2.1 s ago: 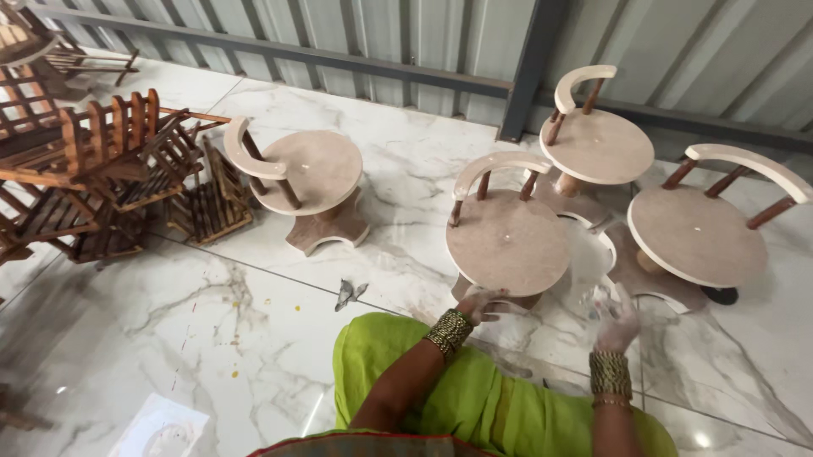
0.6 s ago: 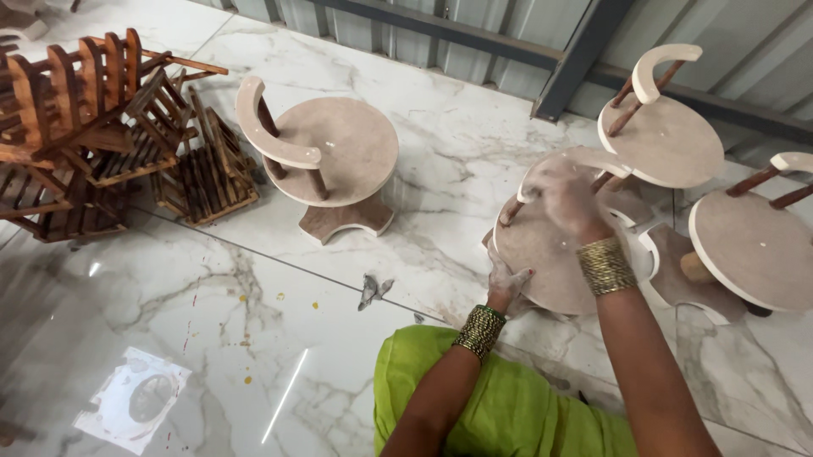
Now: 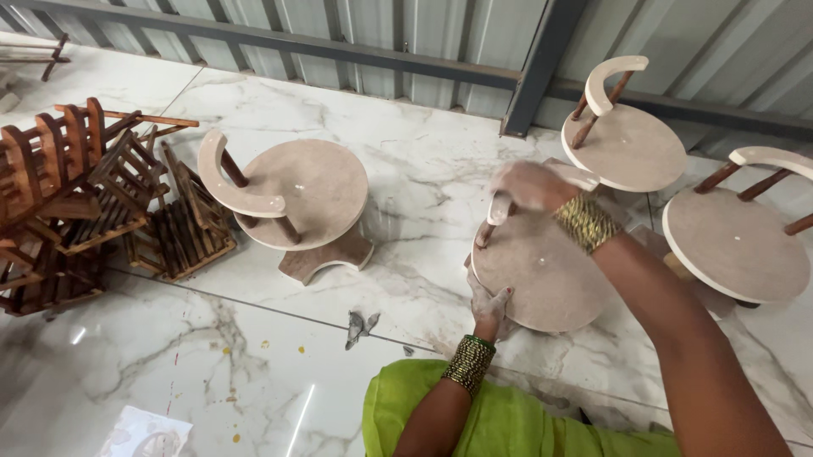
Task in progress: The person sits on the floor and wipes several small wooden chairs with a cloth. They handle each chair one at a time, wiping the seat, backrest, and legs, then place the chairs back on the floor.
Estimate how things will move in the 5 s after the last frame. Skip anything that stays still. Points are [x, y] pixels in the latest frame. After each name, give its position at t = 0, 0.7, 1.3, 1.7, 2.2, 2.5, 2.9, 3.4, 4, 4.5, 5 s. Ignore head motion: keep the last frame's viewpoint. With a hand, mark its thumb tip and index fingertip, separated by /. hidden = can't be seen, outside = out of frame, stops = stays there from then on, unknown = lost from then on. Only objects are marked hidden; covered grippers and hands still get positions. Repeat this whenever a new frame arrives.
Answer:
small grey cloth: [540, 234] [579, 260] [578, 256] [576, 263] [569, 264] [571, 260] [581, 215] hidden hidden [614, 280] [587, 334]
left hand: [511, 287]/[469, 261] [511, 287]/[466, 259] [507, 288]/[466, 259] [502, 292]/[465, 265] [502, 292]/[464, 265] [501, 290]/[465, 265] [501, 289]/[509, 287] [497, 286]/[504, 283] [505, 297]/[482, 288] [519, 319]/[492, 279] [552, 329]/[526, 297]
right hand: [499, 195]/[490, 191] [593, 250]/[596, 226] [565, 251]/[569, 241] [590, 254]/[582, 242] [566, 265]/[570, 244] [570, 260]/[567, 249] [572, 199]/[563, 197] [606, 265]/[600, 268] [600, 257]/[606, 261] [616, 258]/[619, 265] [594, 314]/[589, 324]

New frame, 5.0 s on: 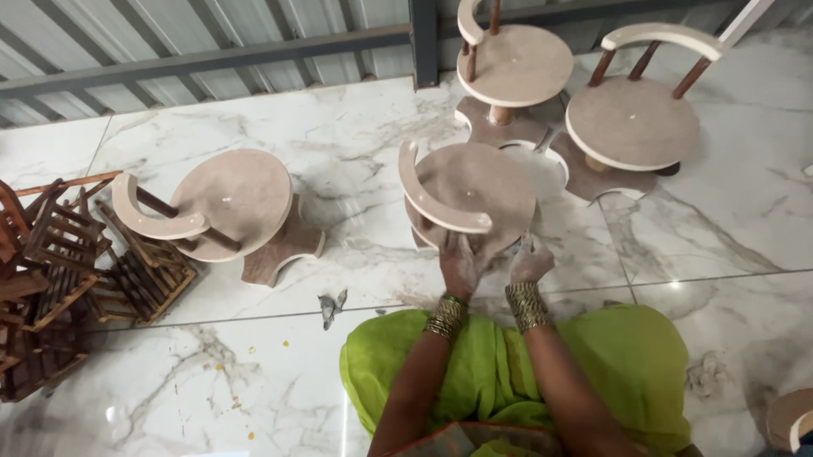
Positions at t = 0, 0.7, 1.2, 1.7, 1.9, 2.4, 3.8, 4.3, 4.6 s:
small round wooden chair: [470, 198] [452, 177] [450, 178] [450, 173] [450, 172] [450, 171] [406, 103] [404, 89] [404, 89]
small grey cloth: [527, 242] [531, 203] [547, 224] [563, 244] [588, 250] [587, 251] [589, 245] [585, 242] [582, 239]
left hand: [498, 249]/[467, 229] [493, 212]/[488, 176] [490, 224]/[493, 186] [487, 212]/[488, 174] [484, 210]/[483, 175] [478, 219]/[473, 188] [443, 121]/[427, 102] [435, 120]/[429, 93] [308, 188]/[296, 190]
right hand: [527, 223]/[527, 233] [525, 183]/[528, 183] [471, 205]/[478, 205] [553, 234]/[548, 230] [582, 239]/[585, 231] [578, 236]/[586, 226] [589, 241]/[598, 235] [582, 233]/[590, 226] [580, 228]/[587, 222]

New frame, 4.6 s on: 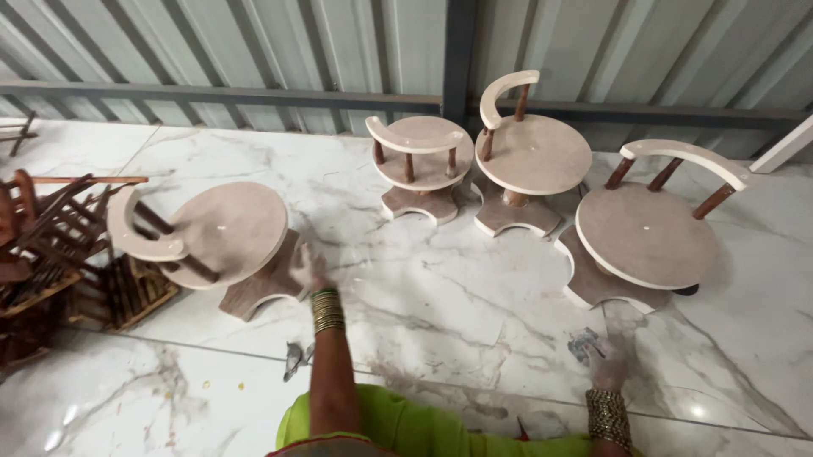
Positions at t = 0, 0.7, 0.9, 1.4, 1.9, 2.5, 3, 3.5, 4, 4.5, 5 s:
small round wooden chair: [224, 237] [224, 237] [224, 238] [224, 239] [238, 243] [440, 285] [469, 300] [468, 299] [477, 301] [473, 298] [470, 300]
small grey cloth: [583, 345] [584, 350] [583, 348] [580, 348] [580, 348] [543, 310] [527, 241] [502, 219] [433, 264] [465, 191] [443, 207]
left hand: [307, 234]/[298, 232] [238, 246]/[242, 248] [239, 246]/[245, 242] [239, 248]/[243, 243] [260, 256]/[267, 251] [420, 310]/[427, 302] [433, 283]/[410, 250] [429, 294]/[413, 267] [425, 292]/[416, 263] [419, 286]/[413, 263] [418, 286]/[412, 264]
right hand: [582, 333]/[591, 327] [579, 335]/[585, 331] [577, 334]/[588, 328] [577, 334]/[587, 326] [577, 332]/[588, 325] [543, 306]/[547, 299] [529, 234]/[540, 227] [495, 209]/[502, 204] [433, 263]/[431, 253] [466, 212]/[455, 199] [466, 185]/[472, 188]

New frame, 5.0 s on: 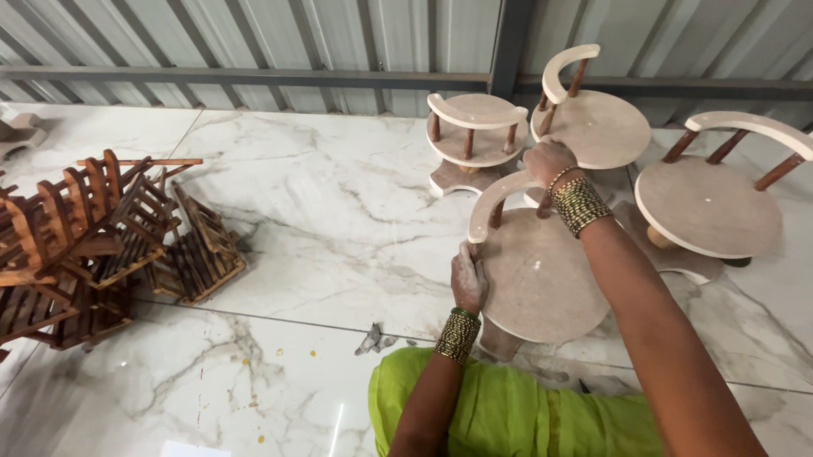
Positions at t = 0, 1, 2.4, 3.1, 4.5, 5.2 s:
small round wooden chair: [537, 269] [544, 267] [519, 267] [519, 270] [518, 275] [512, 285]
small grey cloth: [506, 181] [463, 213] [600, 257] [594, 305] hidden [587, 257]
left hand: [478, 258]/[473, 237] [487, 240]/[479, 223] [467, 264]/[452, 247] [473, 243]/[441, 217] [432, 234]/[415, 225] [463, 257]/[451, 240]
right hand: [528, 159]/[532, 163] [473, 236]/[477, 234] [595, 250]/[591, 236] [595, 301]/[593, 283] [599, 260]/[589, 262] [581, 256]/[578, 245]

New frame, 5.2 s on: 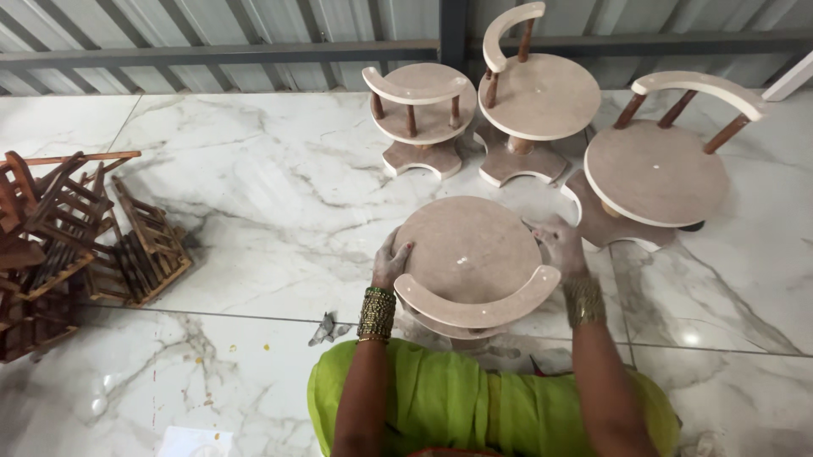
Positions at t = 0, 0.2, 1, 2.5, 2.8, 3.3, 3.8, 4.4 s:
small round wooden chair: [465, 264] [463, 258] [463, 247] [428, 250] stops
small grey cloth: [539, 231] [521, 204] [567, 296] [464, 232] [423, 227] [518, 205] [514, 203] [544, 233]
left hand: [413, 238]/[403, 221] [417, 227]/[407, 210] [522, 293]/[494, 256] [353, 212]/[367, 226] [355, 207]/[368, 223] [354, 206]/[366, 223] stops
right hand: [532, 230]/[529, 220] [510, 206]/[502, 195] [566, 276]/[563, 263] [467, 229]/[462, 215] [423, 232]/[415, 225] [513, 202]/[515, 203] [516, 209]/[501, 198] [534, 241]/[529, 235]

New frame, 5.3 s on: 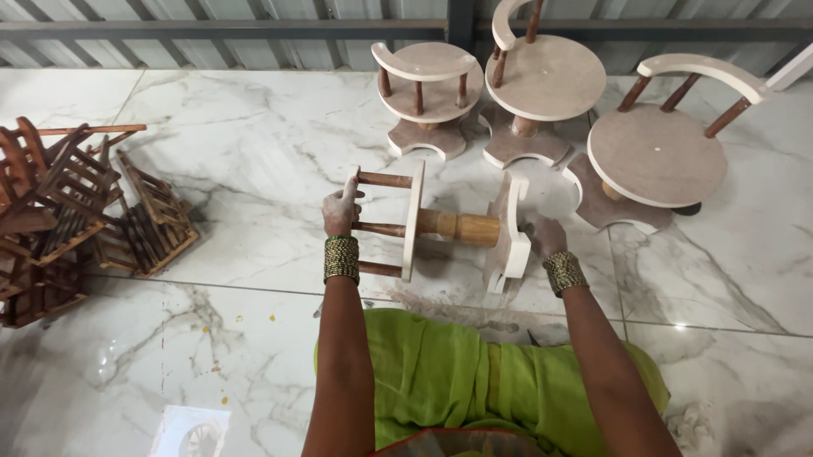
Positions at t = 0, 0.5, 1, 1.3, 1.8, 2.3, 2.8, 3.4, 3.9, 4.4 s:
small round wooden chair: [428, 223] [428, 223] [428, 223] [427, 224] [429, 222] [431, 221] [429, 222] [432, 223] [443, 222] [482, 205]
small grey cloth: [527, 230] [531, 217] [529, 202] [531, 224] [527, 219] [535, 221] [535, 274] [532, 239] [544, 243] [587, 260]
left hand: [355, 174]/[363, 194] [356, 173]/[362, 194] [355, 176]/[363, 196] [354, 175]/[362, 196] [357, 172]/[364, 193] [357, 173]/[365, 195] [356, 175]/[364, 195] [360, 175]/[368, 194] [370, 172]/[374, 196] [458, 155]/[436, 163]
right hand: [514, 218]/[523, 216] [519, 219]/[521, 211] [521, 199]/[523, 189] [523, 225]/[515, 221] [523, 215]/[516, 211] [526, 217]/[519, 213] [534, 263]/[538, 263] [529, 238]/[533, 239] [542, 234]/[542, 228] [584, 246]/[589, 246]

